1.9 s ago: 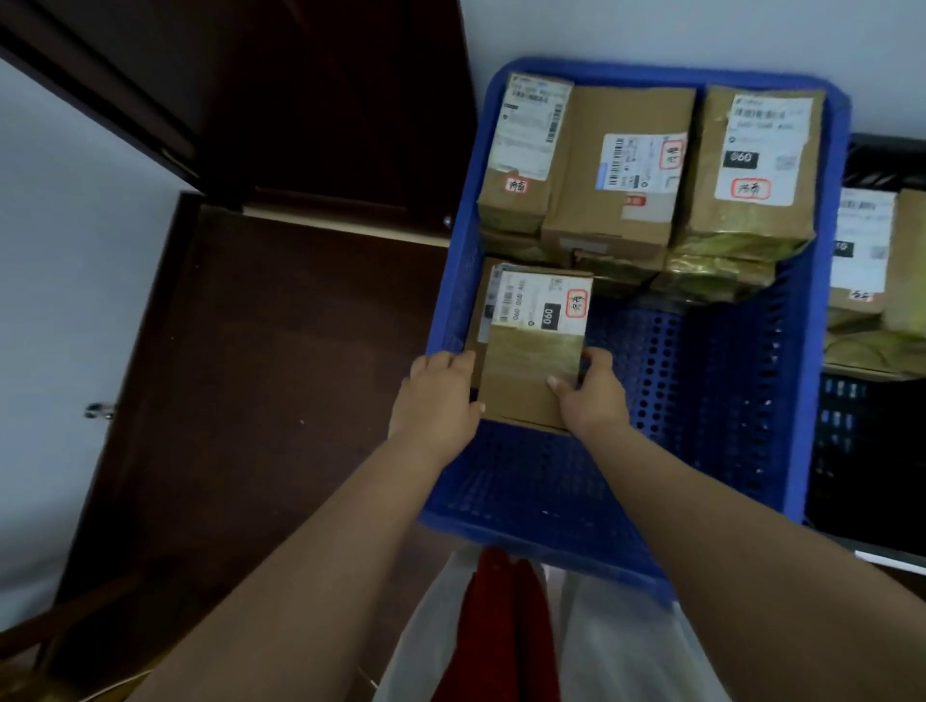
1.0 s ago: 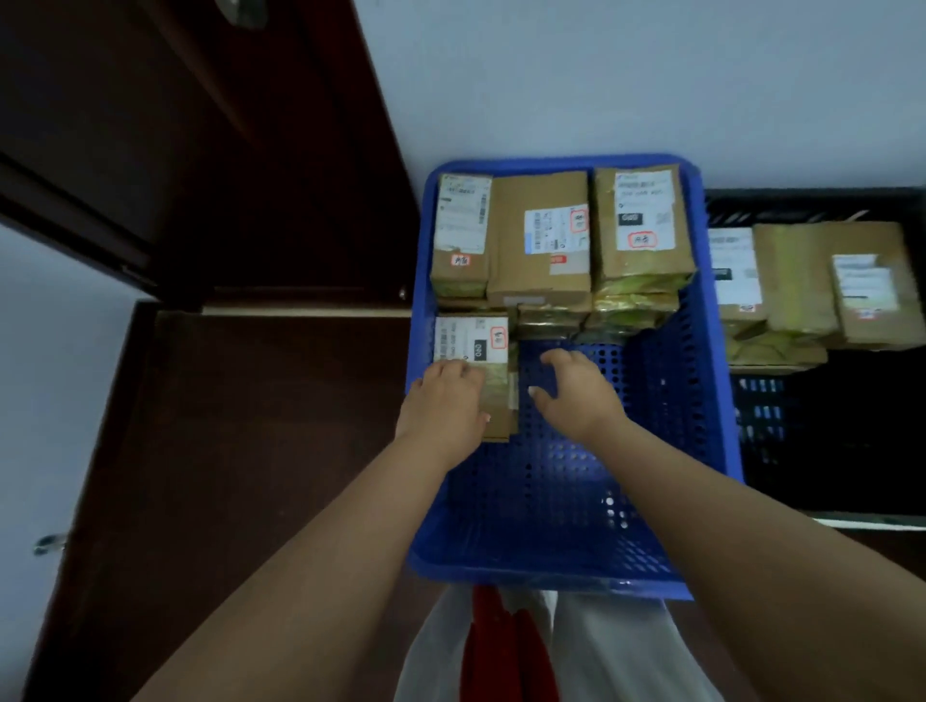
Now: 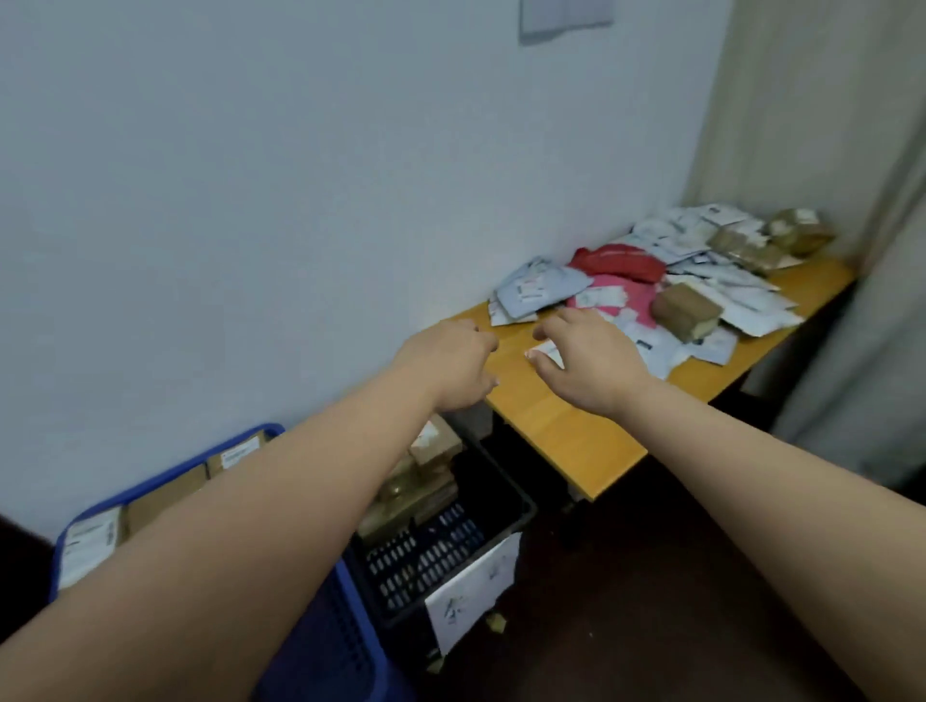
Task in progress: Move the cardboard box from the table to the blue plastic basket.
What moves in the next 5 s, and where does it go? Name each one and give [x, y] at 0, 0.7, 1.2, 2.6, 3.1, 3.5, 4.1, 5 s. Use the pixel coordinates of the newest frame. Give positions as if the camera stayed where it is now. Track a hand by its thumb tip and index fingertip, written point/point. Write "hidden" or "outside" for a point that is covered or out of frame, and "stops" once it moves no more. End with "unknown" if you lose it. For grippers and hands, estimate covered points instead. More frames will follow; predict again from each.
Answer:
small cardboard box marked 3-4-3: [686, 311] [686, 311] [686, 311] [684, 304] [670, 315] [720, 237] [733, 242] [738, 227]
left hand: [500, 371]/[491, 344] [779, 302]/[765, 273] [731, 255]/[727, 240] [723, 286]/[697, 275] [715, 301]/[672, 285] [755, 209]/[718, 209] [763, 195]/[751, 217] [756, 200]/[748, 204]
right hand: [528, 346]/[537, 329] [831, 282]/[842, 268] [812, 242]/[822, 230] [777, 271]/[768, 267] [758, 274]/[743, 271] [741, 235]/[730, 244] [749, 208]/[740, 219] [757, 192]/[755, 191]

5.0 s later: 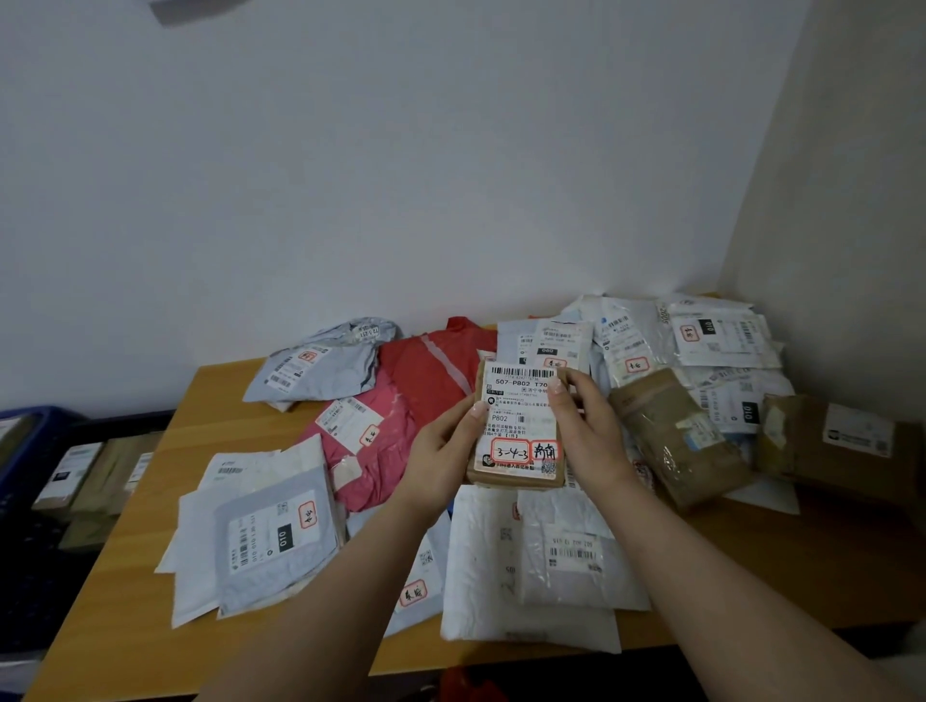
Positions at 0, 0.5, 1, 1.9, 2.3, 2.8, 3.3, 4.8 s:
small cardboard box marked 3-4-3: [518, 424] [500, 439] [389, 458] outside outside outside outside outside
left hand: [481, 407]/[501, 399] [462, 426]/[482, 428] [344, 448]/[370, 448] outside outside outside outside outside
right hand: [545, 380]/[541, 376] [525, 392]/[523, 385] [415, 418]/[425, 414] outside outside outside outside outside

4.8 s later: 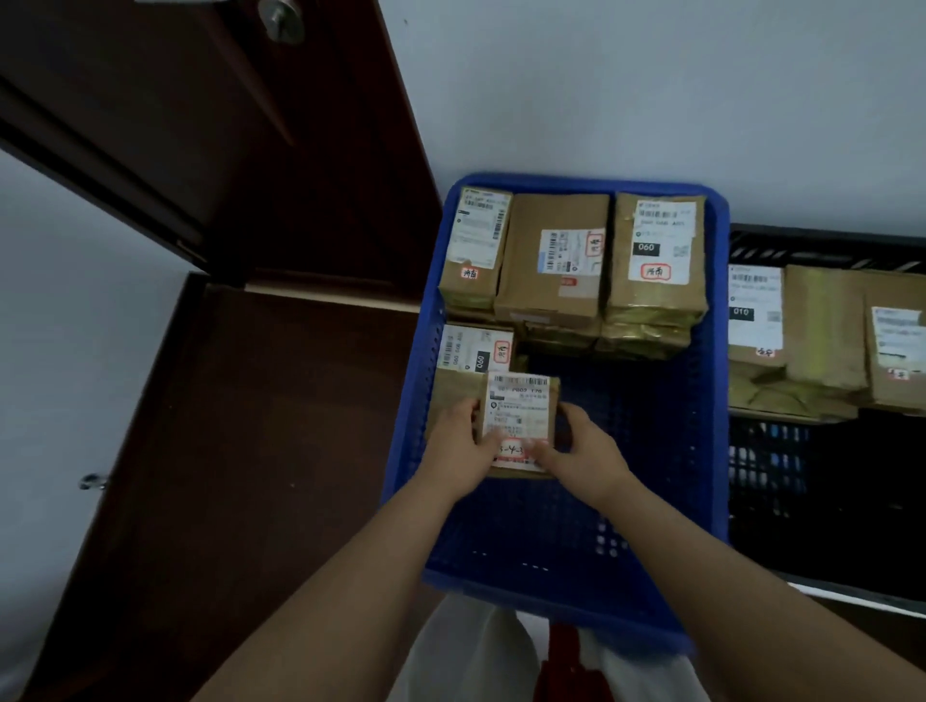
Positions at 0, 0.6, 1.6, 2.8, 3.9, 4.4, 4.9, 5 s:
small cardboard box marked 3-4-3: [518, 424] [459, 342] hidden hidden hidden hidden hidden hidden
left hand: [501, 427]/[493, 405] [437, 387]/[448, 340] outside unknown
right hand: [526, 436]/[548, 401] [470, 387]/[485, 337] outside unknown

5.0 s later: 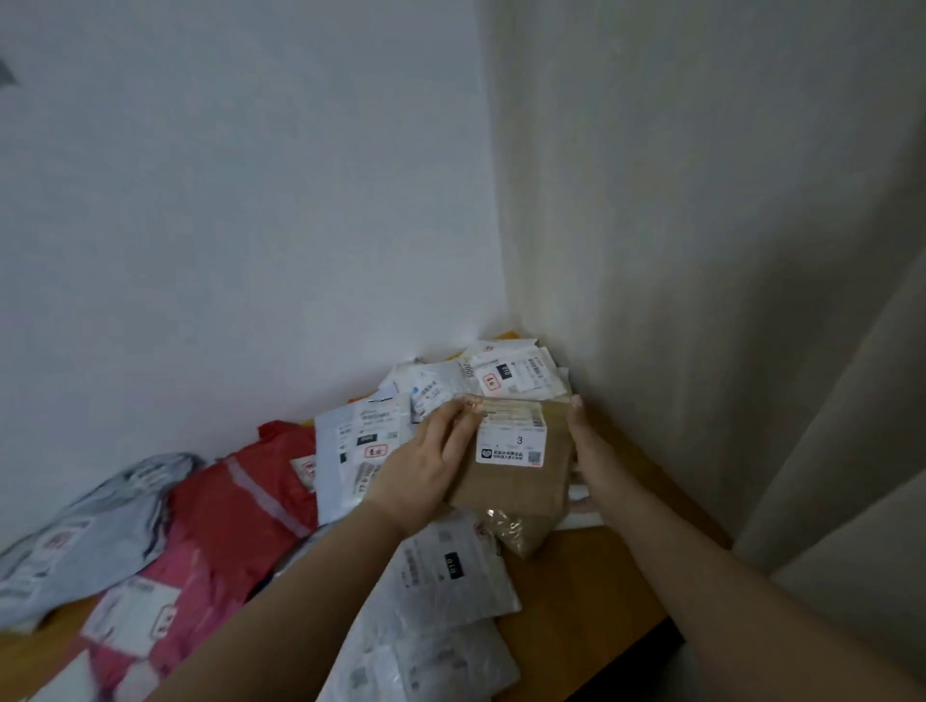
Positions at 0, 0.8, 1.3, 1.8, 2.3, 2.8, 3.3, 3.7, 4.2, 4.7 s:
brown cardboard box marked 3-2-9: [512, 456] [305, 574] [328, 564] [359, 564] [330, 574] [138, 630] outside outside outside outside
left hand: [461, 483]/[475, 401] [226, 667]/[217, 553] [263, 678]/[231, 565] [252, 603]/[299, 571] [228, 626]/[275, 591] outside/[54, 684] outside outside outside outside
right hand: [569, 397]/[541, 425] [336, 537]/[338, 515] [377, 536]/[366, 516] [411, 498]/[408, 487] [375, 510]/[368, 506] [143, 647]/[191, 571] outside outside outside outside

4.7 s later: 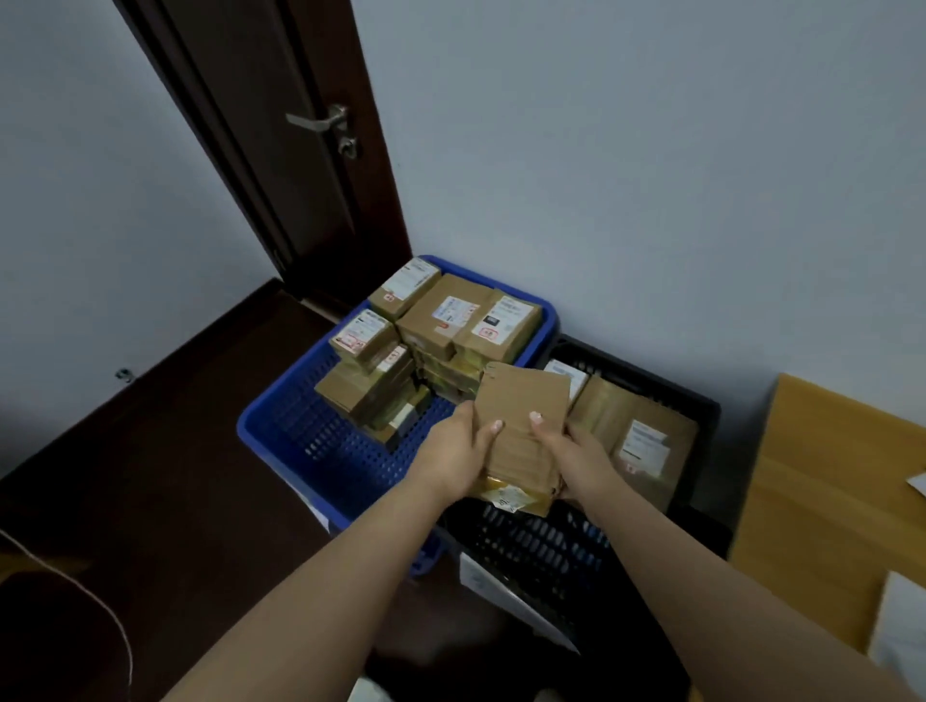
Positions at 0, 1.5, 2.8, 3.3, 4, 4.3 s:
small cardboard box marked 3-4-3: [363, 337] [363, 334] [327, 302] [353, 330] [317, 328] [309, 339]
brown cardboard box marked 3-2-9: [518, 437] [372, 361] [353, 328] [341, 290] [357, 329] [355, 330]
left hand: [498, 416]/[484, 414] [351, 348]/[350, 322] [316, 311]/[322, 277] [328, 339]/[344, 297] [315, 346]/[307, 306] [303, 358]/[298, 318]
right hand: [530, 410]/[535, 415] [383, 370]/[426, 383] [353, 354]/[392, 353] [379, 332]/[394, 353] [386, 340]/[400, 313] [365, 343]/[390, 324]

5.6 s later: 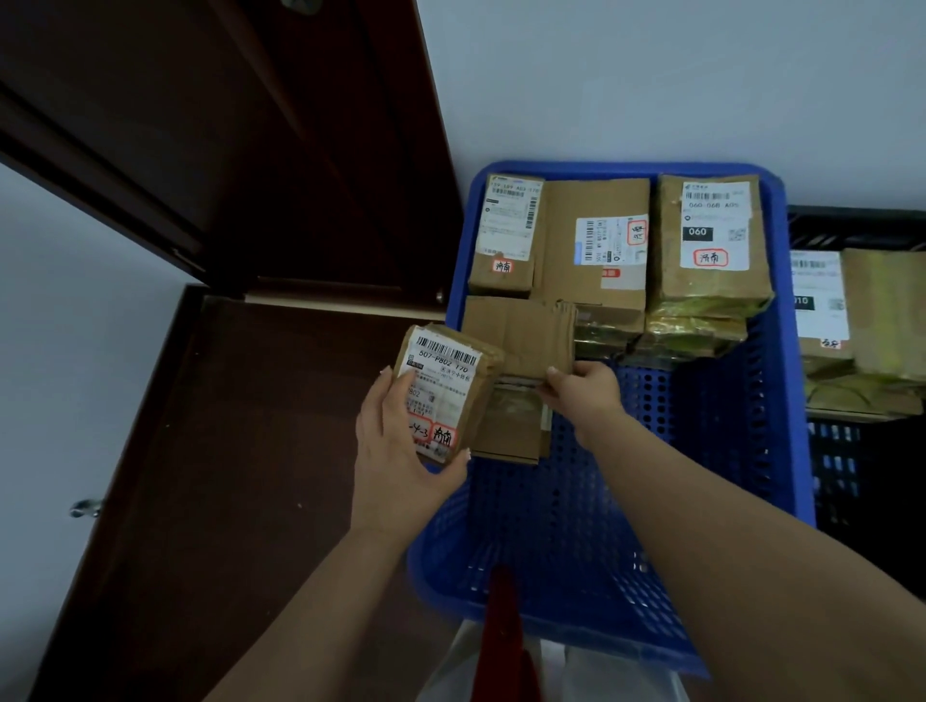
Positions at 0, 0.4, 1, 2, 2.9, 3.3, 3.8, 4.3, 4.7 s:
small cardboard box marked 3-4-3: [443, 394] [514, 457] [522, 429] [500, 434] [500, 434] hidden hidden hidden hidden
left hand: [468, 452]/[413, 368] [488, 514]/[509, 418] [484, 452]/[511, 384] [507, 486]/[518, 439] unknown
right hand: [549, 371]/[562, 369] [578, 360]/[572, 371] [560, 399]/[563, 394] [629, 474]/[629, 473] unknown

